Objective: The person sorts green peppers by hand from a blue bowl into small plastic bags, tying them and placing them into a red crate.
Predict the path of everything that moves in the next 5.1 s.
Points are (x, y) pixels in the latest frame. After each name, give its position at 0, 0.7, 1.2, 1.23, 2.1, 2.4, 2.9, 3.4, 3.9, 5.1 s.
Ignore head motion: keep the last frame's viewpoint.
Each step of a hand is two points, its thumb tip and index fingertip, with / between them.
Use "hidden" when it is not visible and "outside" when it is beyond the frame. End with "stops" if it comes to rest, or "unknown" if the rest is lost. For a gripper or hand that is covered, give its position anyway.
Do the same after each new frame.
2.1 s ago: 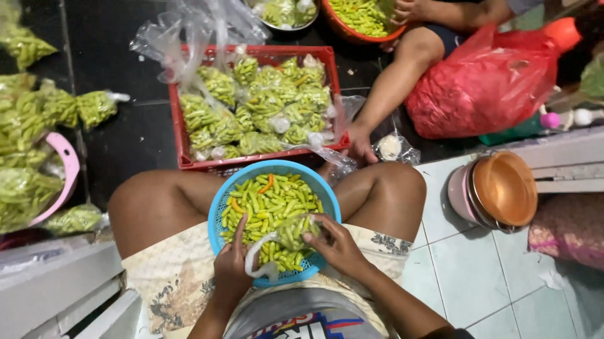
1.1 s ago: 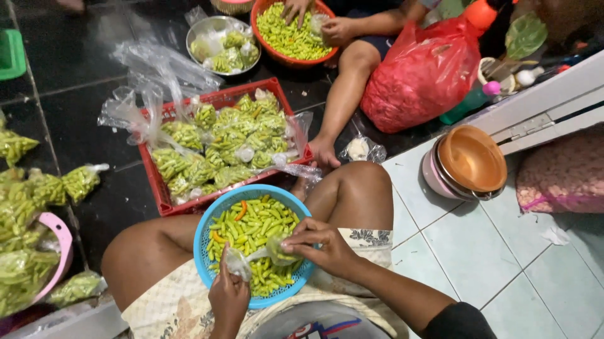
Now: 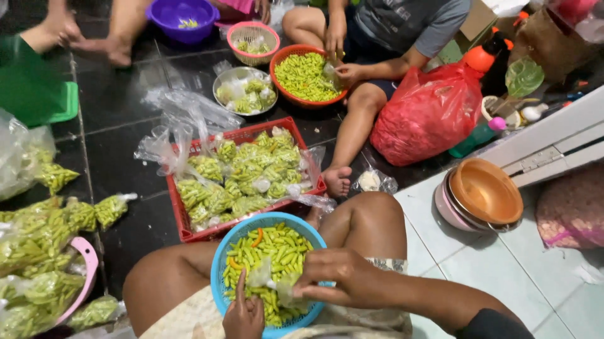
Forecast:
blue plastic colander: (269, 273) (269, 273) (269, 273) (269, 273) (269, 273) (269, 273) (274, 270) (264, 253) (222, 210) (198, 209)
clear plastic pepper bag: (281, 285) (329, 299) (333, 274) (333, 272) hidden hidden (223, 172) stops
left hand: (254, 301)/(243, 274) (259, 293)/(248, 263) (256, 299)/(243, 270) (255, 298)/(242, 270) (255, 299)/(246, 271) (256, 304)/(246, 276) (258, 303)/(248, 275) (228, 317)/(236, 313) (230, 321)/(228, 311) (248, 312)/(250, 288)
right hand: (302, 293)/(301, 290) (338, 302)/(330, 302) (347, 260)/(341, 254) (346, 258)/(341, 251) (351, 107)/(347, 105) (322, 236)/(316, 234) (317, 276)/(319, 261) (317, 250)/(320, 259) (259, 188)/(257, 190) (306, 325)/(298, 312)

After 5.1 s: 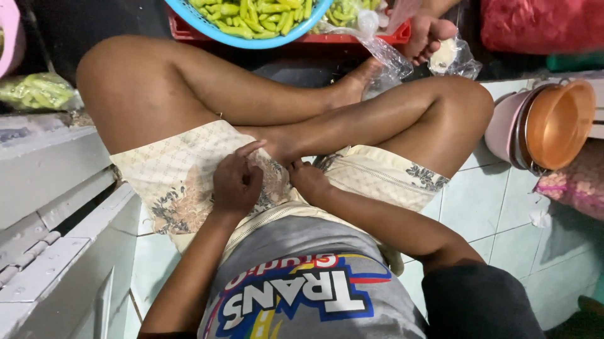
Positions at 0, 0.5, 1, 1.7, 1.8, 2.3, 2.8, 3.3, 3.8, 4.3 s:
blue plastic colander: (247, 13) (247, 13) outside (299, 143) (294, 133) (289, 149) stops
clear plastic pepper bag: outside outside outside outside outside outside outside (293, 140) (279, 181) (280, 173)
single green pepper: (294, 168) (281, 2) hidden hidden hidden hidden hidden hidden hidden hidden
left hand: (255, 166)/(265, 142) (258, 167)/(268, 155) (255, 168)/(268, 157) (221, 162)/(235, 167) (212, 174)/(219, 175) (185, 188)/(199, 183) (189, 182)/(204, 184) (238, 178)/(235, 179) (276, 193)/(280, 175) (269, 180)/(274, 173)
right hand: (298, 178)/(295, 165) (299, 23)/outside outside (358, 119)/(353, 105) (358, 111)/(356, 85) (340, 83)/(329, 80) outside (305, 163)/(279, 130) (295, 196)/(283, 189) (291, 176)/(288, 168)

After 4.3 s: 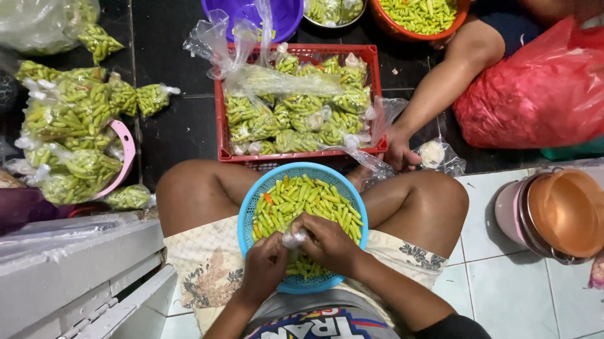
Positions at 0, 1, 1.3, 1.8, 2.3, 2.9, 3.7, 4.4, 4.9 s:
clear plastic pepper bag: (294, 243) (308, 249) (311, 236) (322, 253) (309, 249) (327, 244) (318, 245) (321, 249) (342, 249)
left hand: (286, 248)/(290, 243) (300, 249)/(303, 247) (310, 249)/(314, 244) (302, 251)/(305, 255) (287, 252)/(294, 250) (279, 266)/(287, 272) (275, 266)/(277, 277) (288, 276)/(292, 284) (290, 277)/(282, 272)
right hand: (298, 240)/(296, 233) (320, 253)/(308, 239) (322, 233)/(318, 223) (376, 256)/(355, 224) (316, 272)/(300, 235) (349, 237)/(339, 218) (342, 226)/(330, 217) (353, 227)/(350, 227) (383, 243)/(385, 239)

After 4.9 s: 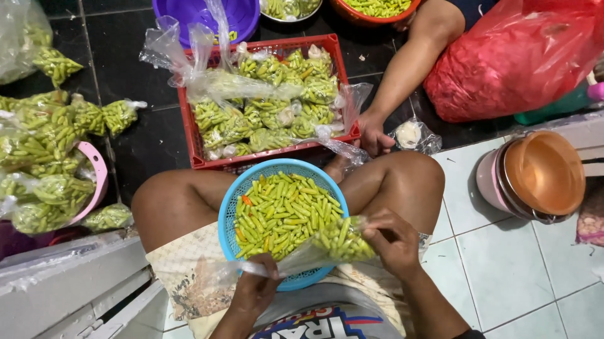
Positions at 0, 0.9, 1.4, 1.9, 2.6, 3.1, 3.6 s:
blue plastic colander: (283, 224) (277, 225) (283, 228) (285, 229) (282, 230) (281, 236) (283, 228)
clear plastic pepper bag: (326, 245) (327, 244) (352, 220) (390, 217) (350, 42) (289, 11) (341, 118)
left hand: (282, 279)/(273, 275) (310, 287)/(331, 264) (314, 295)/(333, 266) (317, 296)/(334, 268) (312, 293)/(331, 274) (305, 295)/(324, 282) (308, 288)/(327, 276)
right hand: (365, 235)/(366, 230) (396, 261)/(378, 253) (427, 238)/(421, 231) (491, 206)/(488, 199) (402, 58)/(401, 56) (306, 25)/(306, 12) (353, 130)/(350, 105)

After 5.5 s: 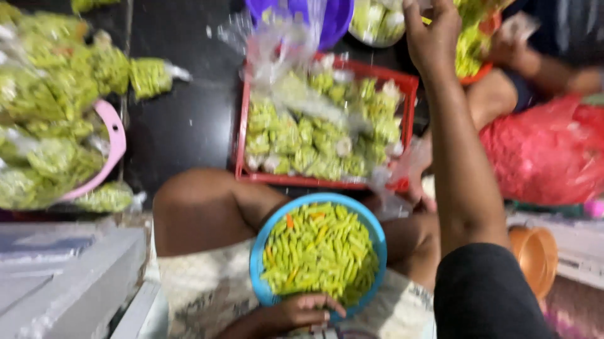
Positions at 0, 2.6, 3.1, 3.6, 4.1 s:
clear plastic pepper bag: (415, 8) outside (482, 68) (364, 228) (368, 240)
purple plastic colander: (300, 17) outside (439, 52) (325, 252) (324, 246)
right hand: (407, 7)/outside outside (497, 100)/(512, 75) (388, 233)/(381, 207) (391, 253)/(397, 217)

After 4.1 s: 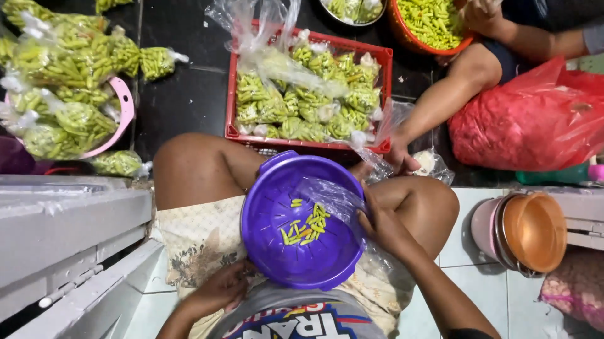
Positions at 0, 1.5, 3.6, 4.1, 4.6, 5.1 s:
clear plastic pepper bag: (297, 74) (297, 74) (307, 4) (246, 8) stops
clear plastic pepper bag: (340, 205) (399, 149) (329, 0) (258, 12) stops
long-necked clear pepper bag: (271, 107) (271, 107) (271, 107) (271, 107) (272, 114) (335, 149)
left hand: (246, 283)/(259, 273) (239, 279)/(249, 261) unknown
right hand: (362, 216)/(364, 181) (417, 184)/(419, 157) (341, 30)/(342, 12) (300, 17)/(300, 6) (266, 111)/(279, 104) (353, 132)/(329, 137)

